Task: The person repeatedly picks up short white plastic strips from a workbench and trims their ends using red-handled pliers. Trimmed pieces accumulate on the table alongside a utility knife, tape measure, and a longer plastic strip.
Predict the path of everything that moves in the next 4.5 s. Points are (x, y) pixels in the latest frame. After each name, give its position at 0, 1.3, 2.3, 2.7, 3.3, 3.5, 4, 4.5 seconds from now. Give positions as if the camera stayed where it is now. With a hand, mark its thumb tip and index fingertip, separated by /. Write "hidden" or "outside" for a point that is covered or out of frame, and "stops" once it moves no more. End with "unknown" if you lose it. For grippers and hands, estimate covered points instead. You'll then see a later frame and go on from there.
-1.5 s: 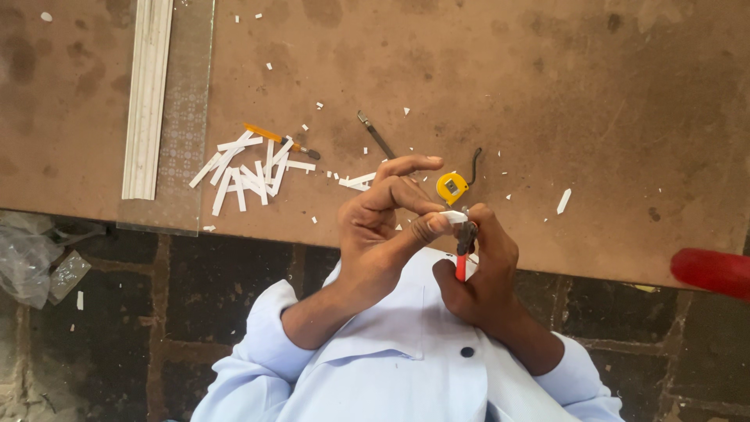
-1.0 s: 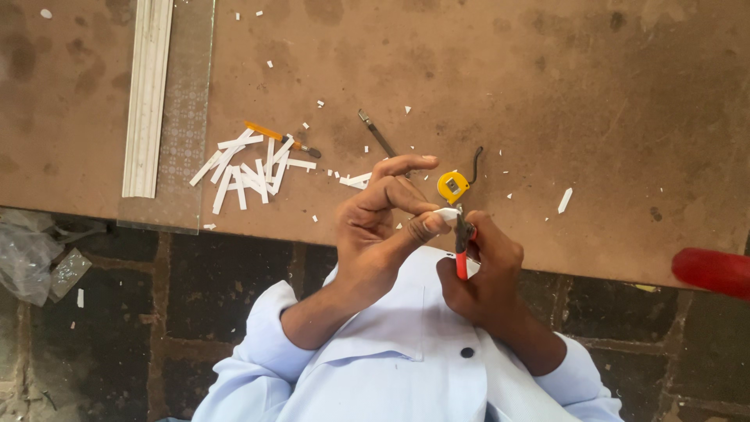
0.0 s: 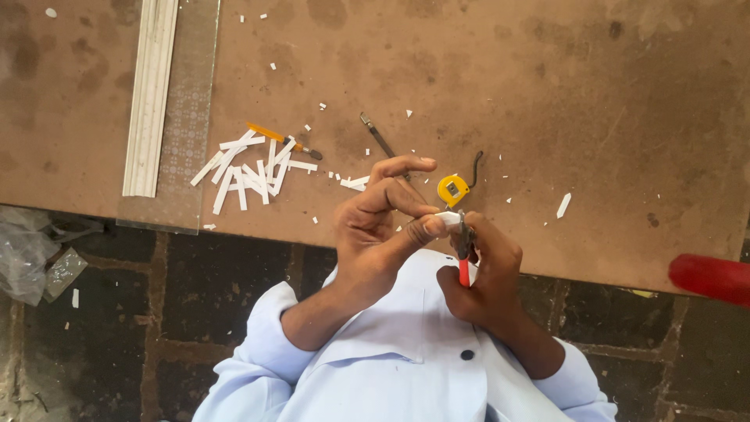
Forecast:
red-handled pliers: (464, 252) (566, 238) (720, 328) (735, 342) (725, 341) (688, 329) (528, 267) (458, 214)
short white plastic strip: (449, 218) (448, 184) (575, 197) stops
short white plastic strip: hidden (477, 265) (477, 265) (470, 274) (474, 269) (479, 248) (456, 207) (441, 204)
left hand: (441, 226)/(435, 223) (457, 183)/(456, 169) (551, 268)/(572, 235) (538, 276)/(562, 263) (538, 268)/(544, 267) (548, 255)/(540, 249) (475, 211)/(480, 209) (421, 163)/(439, 171)
right hand: (452, 263)/(453, 235) (517, 270)/(531, 231) (676, 332)/(695, 318) (688, 342)/(706, 328) (681, 346)/(701, 332) (646, 337)/(671, 322) (517, 280)/(531, 254) (450, 232)/(463, 204)

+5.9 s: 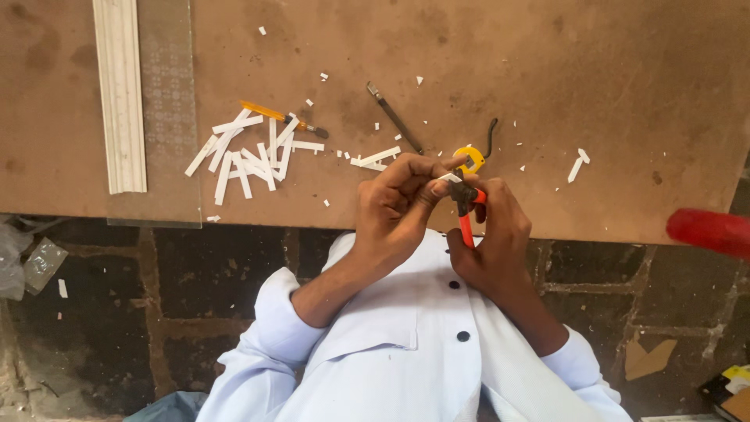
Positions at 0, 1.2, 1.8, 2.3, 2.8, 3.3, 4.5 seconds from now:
red-handled pliers: (465, 207) (448, 204) (437, 232) (472, 214) (460, 226) (482, 226) (448, 237)
short white plastic strip: (450, 178) (419, 175) (436, 197) (422, 170) (413, 199) (393, 199) (400, 206)
left hand: (442, 182)/(448, 174) (417, 180)/(417, 179) (428, 203)/(433, 197) (399, 175)/(405, 164) (384, 196)/(401, 179) (380, 186)/(380, 186) (391, 198)/(385, 193)
right hand: (461, 225)/(470, 189) (450, 214)/(456, 196) (437, 236)/(431, 212) (459, 233)/(456, 199) (470, 242)/(457, 210) (482, 245)/(478, 215) (456, 250)/(448, 221)

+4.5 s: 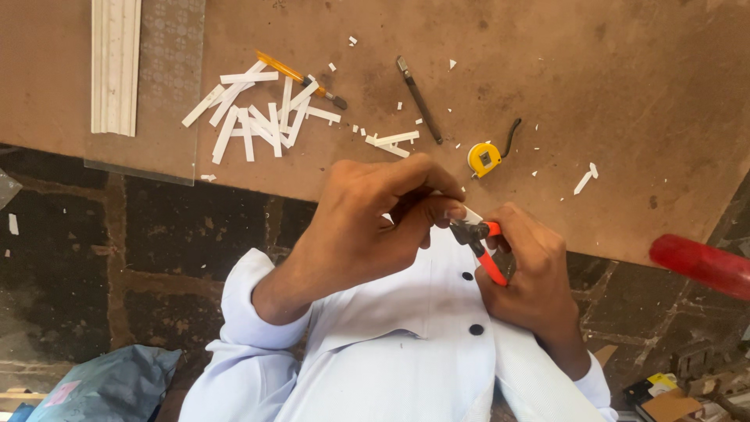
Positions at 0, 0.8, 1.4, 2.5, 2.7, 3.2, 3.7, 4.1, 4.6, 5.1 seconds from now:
red-handled pliers: (482, 244) (487, 247) (592, 236) (481, 249) (475, 250) (481, 245) (476, 248) stops
short white plastic strip: (471, 216) (468, 217) (442, 191) (439, 198) (440, 204) (441, 212) (441, 211) (440, 209) (439, 210) (438, 215)
left hand: (457, 203)/(452, 197) (454, 209)/(449, 204) (424, 182)/(421, 180) (415, 185)/(412, 184) (419, 192)/(416, 195) (420, 200)/(417, 203) (429, 200)/(419, 201) (425, 198)/(421, 196) (424, 196)/(420, 197) (431, 196)/(419, 196)
right hand: (486, 258)/(486, 228) (496, 264)/(490, 234) (541, 285)/(539, 230) (488, 296)/(464, 261) (484, 293)/(460, 258) (484, 291)/(458, 249) (479, 287)/(458, 245) (482, 288)/(459, 247) (482, 288)/(459, 245) (481, 288)/(463, 250)

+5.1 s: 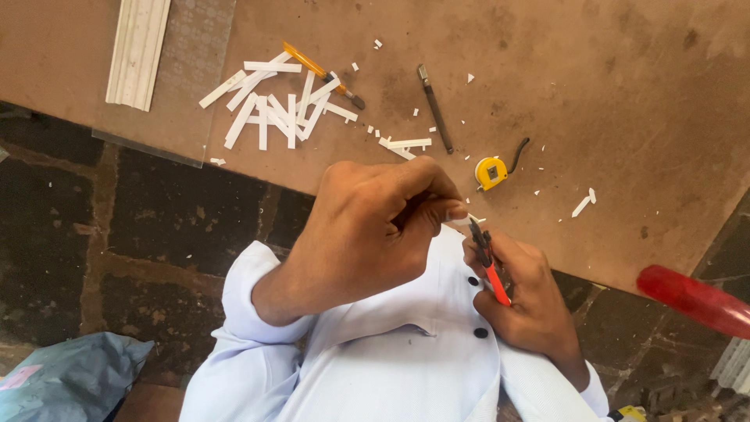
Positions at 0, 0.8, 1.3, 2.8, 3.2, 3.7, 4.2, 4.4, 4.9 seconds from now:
left hand: (459, 201)/(447, 200) (454, 205)/(439, 207) (457, 207)/(442, 208) (456, 209)/(442, 211) (458, 210)/(440, 211) (457, 212)/(440, 213) (444, 224)/(442, 226) (446, 221)/(441, 223) (433, 224)/(428, 223)
right hand: (488, 298)/(473, 259) (488, 301)/(473, 261) (486, 298)/(472, 261) (486, 301)/(473, 266) (485, 301)/(473, 265) (485, 301)/(486, 277) (484, 303)/(486, 287) (489, 304)/(486, 286) (485, 290)/(484, 273)

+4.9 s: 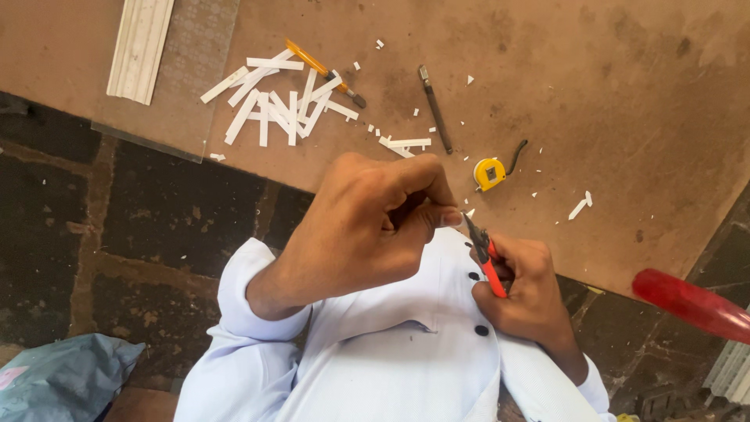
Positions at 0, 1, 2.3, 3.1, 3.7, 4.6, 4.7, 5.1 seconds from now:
red-handled pliers: (486, 257) (613, 225) (545, 159) (496, 218) (485, 230) (485, 232) (484, 230) (494, 237)
short white plastic strip: (465, 217) (473, 189) (487, 201) (483, 186) (483, 201) (481, 202) (478, 198) (487, 203)
left hand: (436, 213)/(431, 211) (453, 181)/(462, 172) (480, 205)/(493, 193) (472, 201)/(473, 198) (471, 214)/(475, 208) (463, 214)/(466, 211) (460, 212)/(463, 210) (471, 217)/(475, 212)
right hand: (487, 285)/(486, 268) (519, 231)/(549, 215) (495, 213)/(491, 183) (460, 250)/(468, 210) (456, 263)/(460, 216) (463, 260)/(461, 217) (468, 264)/(463, 215) (483, 265)/(470, 224)

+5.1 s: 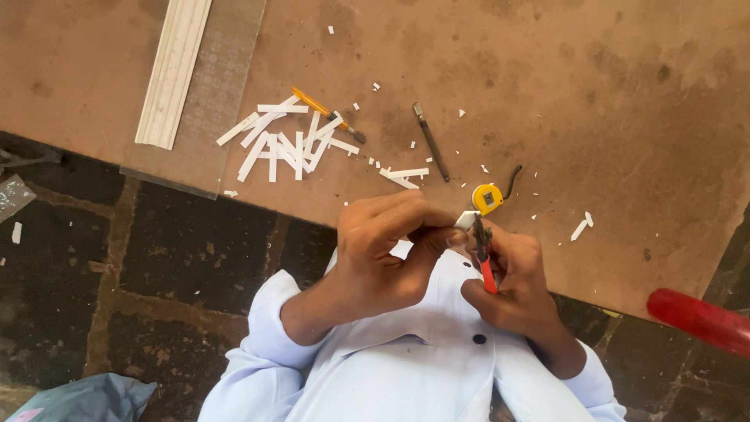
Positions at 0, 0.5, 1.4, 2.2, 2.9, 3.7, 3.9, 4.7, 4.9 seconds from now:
red-handled pliers: (484, 253) (475, 251) (505, 259) (466, 256) (466, 253) (460, 257) (460, 260) (464, 257) (462, 250)
short white plastic strip: (465, 219) (460, 215) (444, 222) (452, 219) (446, 215) (443, 222) (440, 224) (452, 222) (449, 210)
left hand: (453, 232)/(455, 227) (446, 228)/(444, 225) (429, 230)/(435, 221) (438, 231)/(444, 224) (436, 226)/(437, 218) (429, 235)/(431, 230) (427, 235)/(430, 231) (438, 236)/(444, 229) (432, 226)/(444, 217)
right hand: (475, 280)/(461, 243) (467, 293)/(476, 278) (475, 297)/(500, 290) (457, 290)/(444, 240) (459, 284)/(461, 262) (453, 293)/(461, 282) (453, 293)/(453, 276) (455, 291)/(463, 278) (455, 285)/(457, 268)

